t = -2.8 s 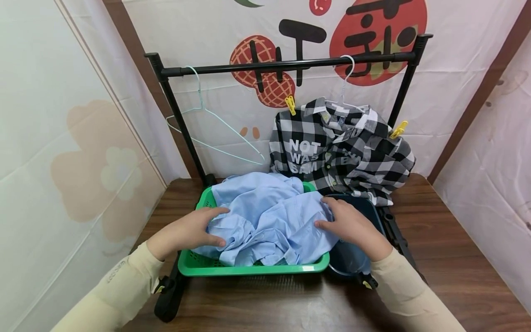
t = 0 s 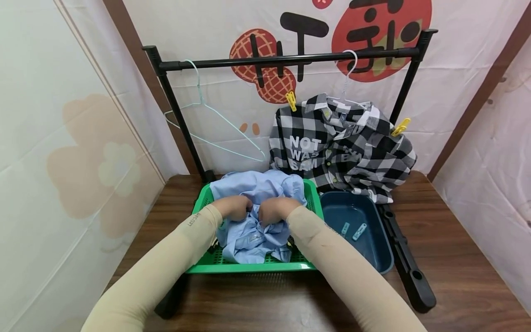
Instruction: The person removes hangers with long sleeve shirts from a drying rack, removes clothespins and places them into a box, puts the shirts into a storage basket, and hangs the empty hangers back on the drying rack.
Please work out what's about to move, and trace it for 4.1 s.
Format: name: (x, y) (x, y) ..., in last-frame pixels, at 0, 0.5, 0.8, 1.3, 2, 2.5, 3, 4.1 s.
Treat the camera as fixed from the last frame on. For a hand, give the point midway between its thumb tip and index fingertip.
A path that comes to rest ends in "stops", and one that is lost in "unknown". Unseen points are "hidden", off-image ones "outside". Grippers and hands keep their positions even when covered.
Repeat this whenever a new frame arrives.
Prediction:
light blue shirt: (257, 218) (258, 220) (260, 217) (259, 216) (259, 206) (258, 204) (259, 213) (258, 223)
left hand: (236, 214) (234, 197) (225, 178) (224, 178) (213, 164) (205, 178) (220, 228) (236, 242)
right hand: (255, 224) (253, 211) (263, 180) (267, 175) (272, 158) (272, 172) (272, 222) (265, 240)

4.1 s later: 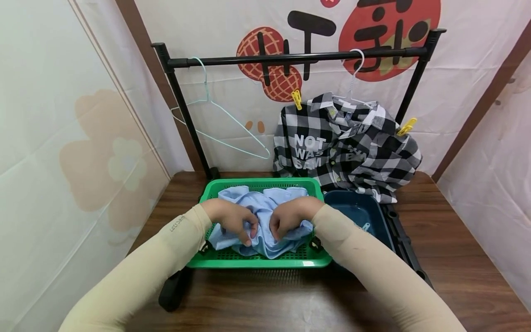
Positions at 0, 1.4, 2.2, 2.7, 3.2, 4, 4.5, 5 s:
light blue shirt: (262, 219) (263, 231) (263, 231) (263, 231) (262, 228) stops
left hand: (241, 239) (245, 230) (247, 226) (245, 227) (243, 219) (230, 185) (212, 167) (199, 154)
right hand: (268, 237) (259, 224) stops

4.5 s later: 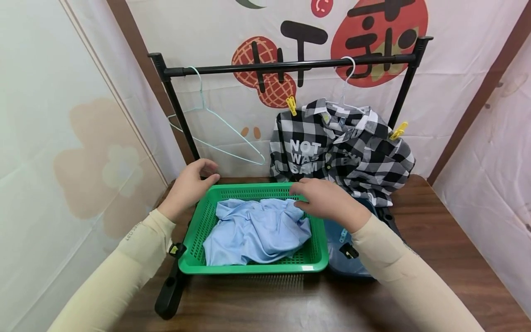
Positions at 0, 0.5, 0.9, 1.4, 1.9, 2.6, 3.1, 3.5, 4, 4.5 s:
left hand: (208, 173) (195, 160) (185, 150) (176, 138) (175, 127) (176, 124) (178, 127) (178, 129) (179, 131) (178, 134)
right hand: (281, 201) (300, 192) (318, 186) (339, 181) (359, 177) (383, 164) (394, 150) (391, 143) stops

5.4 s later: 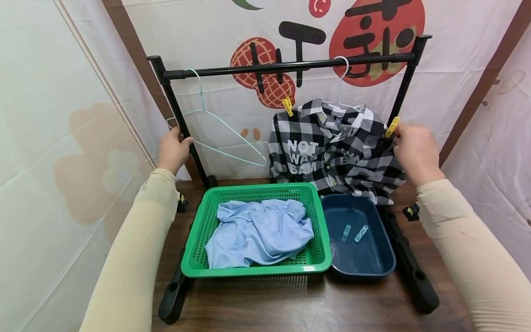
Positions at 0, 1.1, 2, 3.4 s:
black and white plaid shirt on a white hanger: (336, 150) (339, 141) (341, 152) (340, 174)
yellow clothespin: (392, 127) (403, 101) (411, 118) (403, 153)
right hand: (386, 136) (397, 110) (407, 125) (399, 151)

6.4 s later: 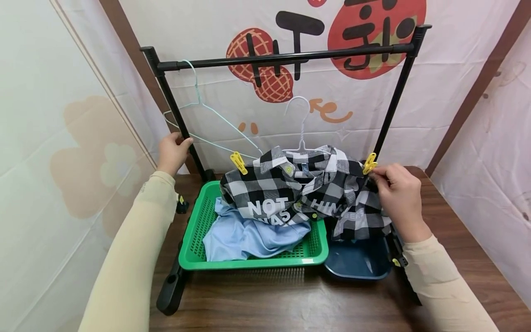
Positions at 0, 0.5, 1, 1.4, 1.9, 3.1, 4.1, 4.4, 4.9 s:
yellow clothespin: (370, 164) (371, 167) (372, 168) (371, 169) (367, 171) (366, 171) (361, 187) (362, 187) (365, 185)
left hand: (180, 137) (174, 139) (179, 147) (193, 167) (204, 186) (215, 199) (213, 203) stops
right hand: (360, 173) (361, 175) (362, 178) (362, 178) (359, 179) (357, 180) (350, 181) (351, 183) (359, 178)

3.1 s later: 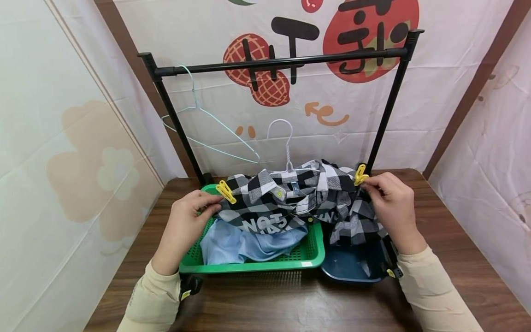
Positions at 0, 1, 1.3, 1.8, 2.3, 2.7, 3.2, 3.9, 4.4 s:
yellow clothespin: (361, 175) (357, 191) (357, 191) (360, 189) (367, 187) (362, 196) (359, 213) (347, 262) (347, 262)
left hand: (212, 204) (209, 207) (210, 208) (210, 207) (203, 201) (197, 198) stops
right hand: (352, 184) (346, 184) (346, 186) (354, 181) (363, 180) (355, 191) (345, 212) (342, 216) (321, 213)

